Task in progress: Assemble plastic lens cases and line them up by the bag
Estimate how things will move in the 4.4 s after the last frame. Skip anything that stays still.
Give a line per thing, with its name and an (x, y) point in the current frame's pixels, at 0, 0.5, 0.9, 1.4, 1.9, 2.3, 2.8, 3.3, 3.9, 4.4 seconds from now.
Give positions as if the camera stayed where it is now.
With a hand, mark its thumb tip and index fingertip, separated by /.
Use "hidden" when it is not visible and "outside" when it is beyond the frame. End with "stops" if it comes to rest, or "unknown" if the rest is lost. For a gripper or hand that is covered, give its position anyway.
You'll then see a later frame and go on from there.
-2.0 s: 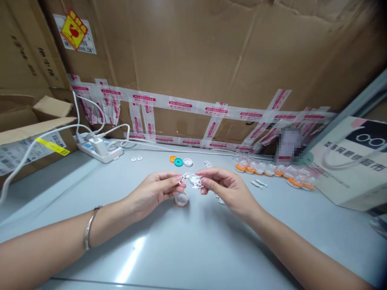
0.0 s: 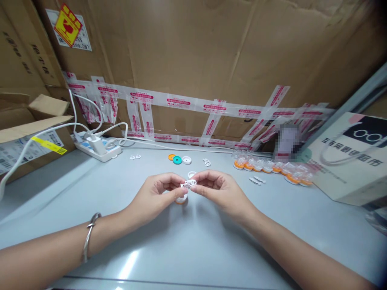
white lens holder stem: (187, 184) (191, 183) (187, 179) (189, 183) (182, 172) (180, 172) (187, 180) (189, 186) stops
white lens basket clip: (191, 184) (193, 182) (189, 179) (191, 181) (184, 170) (182, 170) (188, 177) hidden hidden hidden
white lens basket clip: hidden hidden hidden hidden (211, 181) (210, 180) (195, 181) (193, 184) stops
left hand: (188, 189)/(189, 188) (188, 186)/(191, 189) (180, 186)/(186, 184) (189, 187)/(186, 183) (181, 179)/(179, 175) (181, 178)/(179, 175) (185, 184)/(188, 184) (189, 189)/(192, 191) (188, 188)/(191, 188) (187, 186)/(190, 188)
right hand: (191, 187)/(191, 183) (191, 186)/(191, 181) (192, 185)/(190, 172) (194, 181)/(191, 177) (211, 185)/(210, 180) (212, 180)/(208, 181) (195, 183)/(191, 175) (193, 187)/(188, 181) (195, 190)/(188, 184) (194, 190)/(189, 183)

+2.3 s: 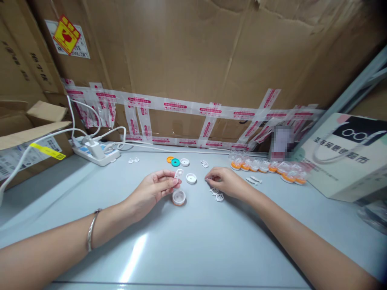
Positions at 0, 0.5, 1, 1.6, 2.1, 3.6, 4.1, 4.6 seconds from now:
white lens holder stem: (178, 174) (184, 181) (186, 187) (187, 189) (186, 187) (190, 187) (183, 191) (182, 193)
white lens basket clip: (180, 172) (185, 179) hidden hidden hidden hidden hidden hidden
white lens basket clip: (207, 181) (191, 182) (190, 186) (189, 188) (188, 186) hidden hidden hidden
left hand: (178, 180)/(177, 177) (183, 185)/(186, 185) (186, 190)/(189, 192) (185, 189)/(189, 189) (184, 187)/(187, 189) (184, 193)/(186, 193) (180, 205)/(180, 196) (183, 203)/(182, 196)
right hand: (209, 181)/(205, 182) (192, 184)/(188, 177) (191, 188)/(185, 182) (193, 191)/(186, 185) (191, 191)/(186, 185) (189, 190)/(187, 185) (186, 189)/(182, 188) (184, 192)/(181, 194)

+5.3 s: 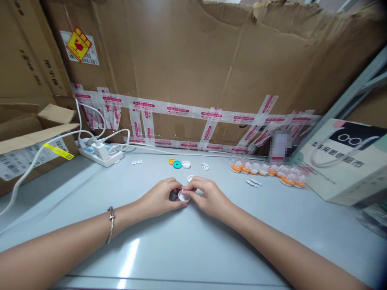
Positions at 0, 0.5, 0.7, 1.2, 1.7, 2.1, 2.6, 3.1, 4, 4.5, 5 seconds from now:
white and orange lens case base: (184, 196) (183, 191) (178, 182) (179, 175) (183, 179) (184, 185) (184, 184) (185, 186) (184, 174) stops
white lens holder stem: (184, 192) (183, 186) (178, 177) (180, 168) (185, 172) (189, 176) (189, 175) (188, 179) (190, 170) (189, 172) (182, 165)
clear plastic lens case cup: hidden hidden hidden (235, 152) (207, 151) (193, 170) (190, 174) (190, 177) (193, 169) (191, 170) (182, 163)
left hand: (185, 203)/(184, 197) (186, 199)/(185, 190) (183, 191)/(183, 182) (182, 181)/(184, 171) (186, 185)/(191, 173) (188, 190)/(185, 182) (187, 188)/(186, 180) (188, 191)/(187, 185) (189, 176)/(193, 172) (189, 178)/(193, 173) (182, 172)/(185, 169)
right hand: (184, 193)/(183, 196) (189, 181)/(188, 176) (220, 153)/(219, 155) (232, 158)/(233, 154) (215, 147)/(212, 142) (199, 173)/(194, 162) (195, 177)/(189, 168) (193, 183)/(188, 175) (192, 172)/(190, 166) (191, 168)/(191, 168) (195, 167)/(192, 172)

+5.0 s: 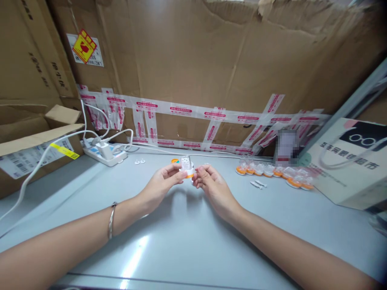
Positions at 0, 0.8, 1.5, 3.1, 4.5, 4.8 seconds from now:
white and orange lens case base: (188, 175) (188, 177) (187, 176) (287, 181) (280, 181) (280, 181)
clear plastic lens case cup: (186, 164) (185, 166) (186, 167) (291, 173) (282, 174) (282, 174)
small white gear: (143, 161) (143, 161) (143, 161) (143, 161) (143, 161) (170, 165)
left hand: (186, 173)/(189, 169) (189, 175)/(194, 173) (190, 180)/(190, 166) (183, 180)/(190, 172) (155, 160)/(157, 158) (168, 166)/(173, 167)
right hand: (199, 167)/(196, 173) (192, 177)/(185, 175) (193, 174)/(187, 171) (280, 180)/(289, 181) (281, 176)/(287, 167) (265, 176)/(264, 172)

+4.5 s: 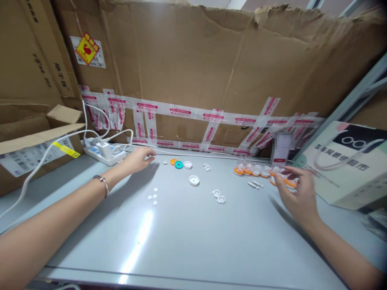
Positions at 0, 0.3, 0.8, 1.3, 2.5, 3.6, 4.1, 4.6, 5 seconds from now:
teal round cap: (178, 164) (178, 164) (179, 164) (184, 153) (189, 192) stops
small white gear: (165, 163) (169, 164) (187, 189) (187, 193) hidden hidden hidden hidden hidden
left hand: (155, 159)/(157, 158) (167, 166)/(173, 166) (186, 192)/(194, 185) (173, 169)/(178, 168) (167, 173)/(169, 176) (167, 174)/(166, 176) (178, 175)/(178, 179) (187, 183)/(187, 187) (183, 186)/(186, 185)
right hand: (276, 176)/(281, 167) (261, 175)/(260, 172) (182, 168)/(185, 160) (183, 159)/(184, 155) (191, 200)/(187, 192) (189, 198)/(187, 182) (193, 181)/(190, 180) (189, 185)/(189, 186) (192, 187)/(193, 190)

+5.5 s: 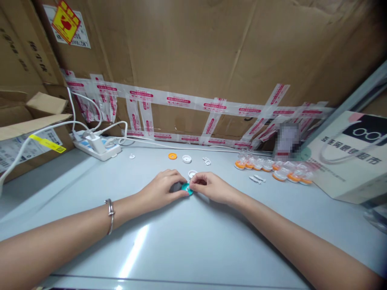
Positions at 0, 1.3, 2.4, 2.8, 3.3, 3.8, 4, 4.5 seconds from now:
left hand: (189, 193)/(189, 186) (179, 194)/(187, 189) (181, 191)/(190, 188) stops
right hand: (189, 188)/(190, 190) (195, 192)/(191, 186) (193, 193)/(189, 187) stops

